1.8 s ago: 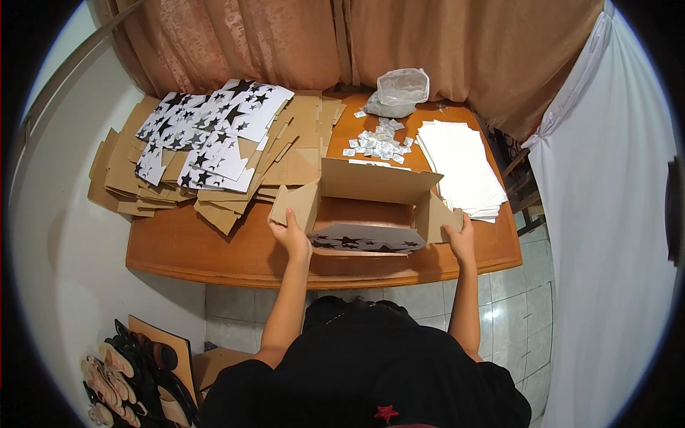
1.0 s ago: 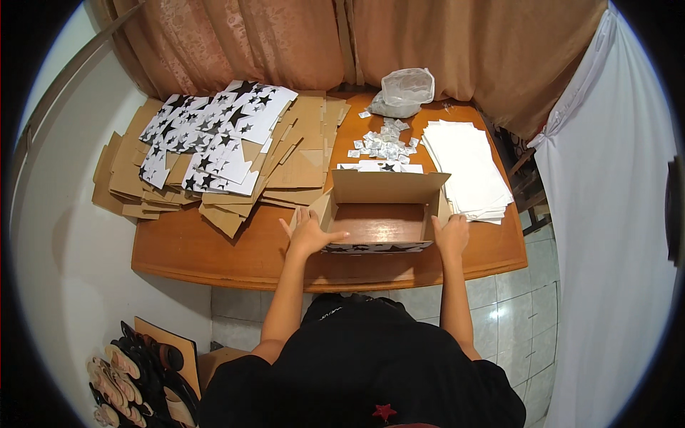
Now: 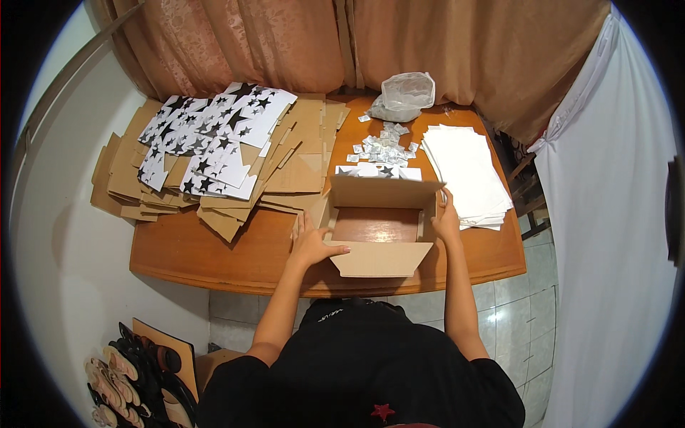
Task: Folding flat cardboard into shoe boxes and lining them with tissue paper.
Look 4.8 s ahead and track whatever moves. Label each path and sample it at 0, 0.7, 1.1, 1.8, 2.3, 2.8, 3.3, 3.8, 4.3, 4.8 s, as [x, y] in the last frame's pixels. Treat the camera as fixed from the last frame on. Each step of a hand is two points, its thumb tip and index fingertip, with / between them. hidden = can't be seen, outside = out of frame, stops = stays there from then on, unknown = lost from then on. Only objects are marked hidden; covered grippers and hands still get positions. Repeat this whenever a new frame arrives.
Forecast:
left hand: [348, 257]/[329, 225] [388, 256]/[385, 214] [395, 265]/[393, 226] [393, 269]/[382, 231] [323, 225]/[294, 207] [376, 261]/[355, 222] [376, 265]/[354, 228] [381, 264]/[354, 236] [357, 274]/[361, 244] [351, 223]/[330, 202]
right hand: [435, 219]/[444, 189] [431, 231]/[428, 213] [458, 230]/[461, 234] [404, 235]/[424, 201] [398, 228]/[423, 195] [396, 227]/[419, 197] [395, 227]/[419, 196] [395, 225]/[419, 195] [411, 208]/[424, 195] [405, 222]/[421, 201]

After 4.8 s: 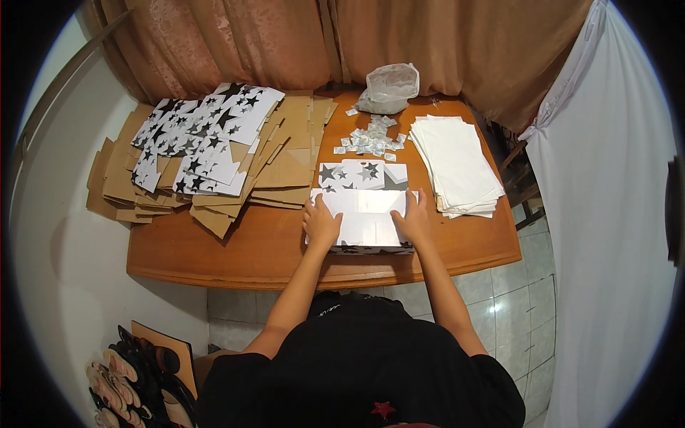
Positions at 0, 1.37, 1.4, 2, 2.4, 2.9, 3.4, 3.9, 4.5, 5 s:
star-patterned cardboard shoe box: [364, 216] [362, 216] [363, 216] [353, 190] [343, 181] [360, 196] stops
left hand: [341, 215]/[319, 196] [326, 233]/[318, 230] [325, 234]/[318, 232] [332, 202]/[295, 185] [387, 222]/[396, 211] [350, 215]/[340, 191] [318, 203]/[313, 181] [336, 207]/[321, 184] [447, 197]/[442, 188] [442, 179]/[435, 193]
right hand: [394, 212]/[409, 191] [370, 214]/[368, 192] [370, 215]/[368, 192] [380, 194]/[395, 161] [420, 171]/[403, 178] [415, 196]/[407, 197] [401, 188]/[415, 169] [395, 188]/[407, 175] [450, 206]/[452, 204] [455, 198]/[456, 198]

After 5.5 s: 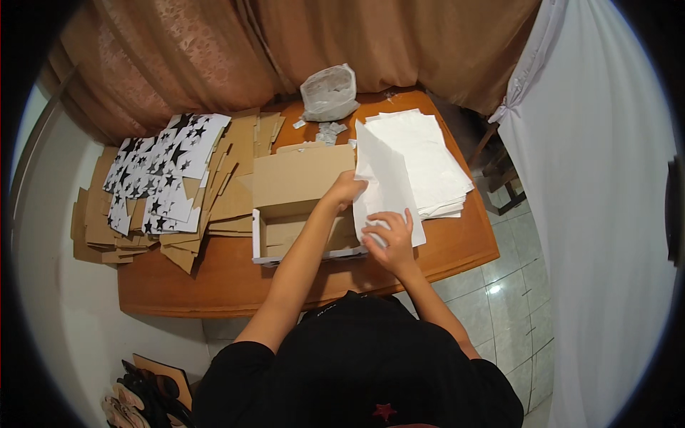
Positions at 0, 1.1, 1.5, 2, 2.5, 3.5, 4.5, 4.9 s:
white tissue paper sheet: [385, 190] [310, 207] [308, 207] [306, 206] [308, 209] [308, 220] [307, 214] [308, 211]
small silica gel packet: hidden hidden hidden hidden hidden [333, 160] [311, 228] [311, 228]
left hand: [367, 185]/[371, 180] [328, 252]/[326, 230] [333, 248]/[326, 230] [341, 239]/[338, 239] [327, 186]/[325, 182] [330, 197]/[323, 193] [283, 199]/[270, 187] [279, 201]/[276, 192]
right hand: [366, 237]/[368, 232] [319, 200]/[312, 185] [320, 198]/[313, 182] [320, 201]/[312, 183] [344, 178]/[352, 162] [335, 167]/[337, 162] [342, 191]/[354, 179] [348, 192]/[361, 177]

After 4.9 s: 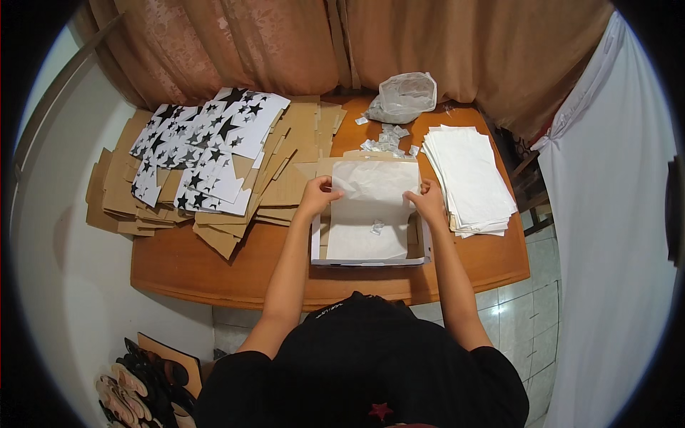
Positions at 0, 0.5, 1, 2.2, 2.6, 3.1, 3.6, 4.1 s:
star-patterned cardboard shoe box: [370, 223] [370, 223] [370, 223] [370, 237] stops
white tissue paper sheet: [370, 210] [367, 220] [371, 233] [371, 242] hidden hidden hidden hidden
left hand: [342, 195]/[339, 185] [326, 197]/[327, 194] [351, 224]/[358, 221] [354, 277]/[359, 264] [363, 277]/[360, 257] [371, 278]/[364, 256] [371, 276]/[360, 253] [359, 282]/[363, 262]
right hand: [409, 197]/[422, 184] [414, 202]/[414, 201] [416, 222]/[414, 225] [452, 208]/[430, 210] [407, 252]/[414, 233] [400, 249]/[402, 237] [399, 247]/[403, 235] [399, 254]/[400, 242]

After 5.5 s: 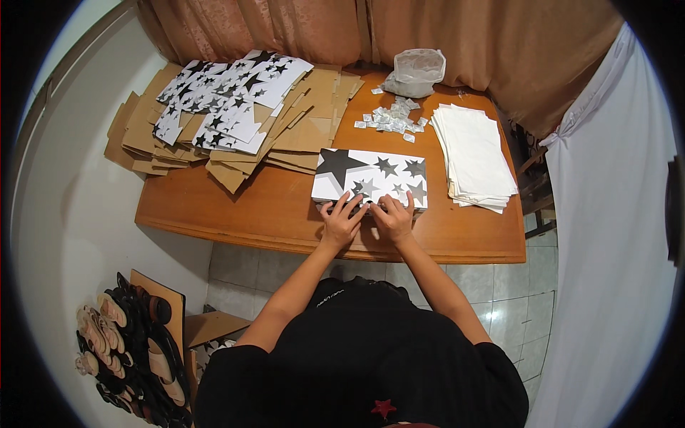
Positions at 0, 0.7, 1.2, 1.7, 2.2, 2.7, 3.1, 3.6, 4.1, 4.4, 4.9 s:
star-patterned cardboard shoe box: [370, 181] [370, 182] [371, 201] [354, 222] [183, 293] hidden hidden hidden hidden hidden hidden
left hand: [359, 221]/[368, 205] [368, 210]/[368, 194] [356, 221]/[343, 204] [345, 263]/[332, 255] [224, 354]/[196, 334] unknown
right hand: [375, 209]/[374, 205] [384, 178]/[392, 162] [409, 199]/[417, 193] [382, 255]/[381, 226] [255, 339]/[225, 291] unknown

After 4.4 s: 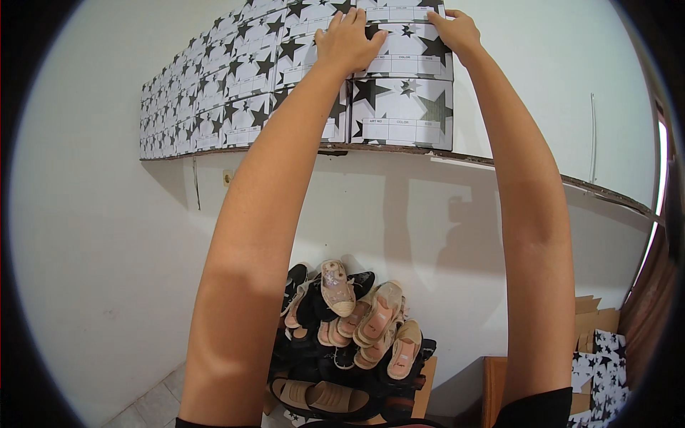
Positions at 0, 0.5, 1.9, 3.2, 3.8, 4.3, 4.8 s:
left hand: [384, 35]/[360, 9] [390, 51]/[366, 21] unknown
right hand: [426, 13]/[445, 14] [425, 28]/[443, 9] unknown

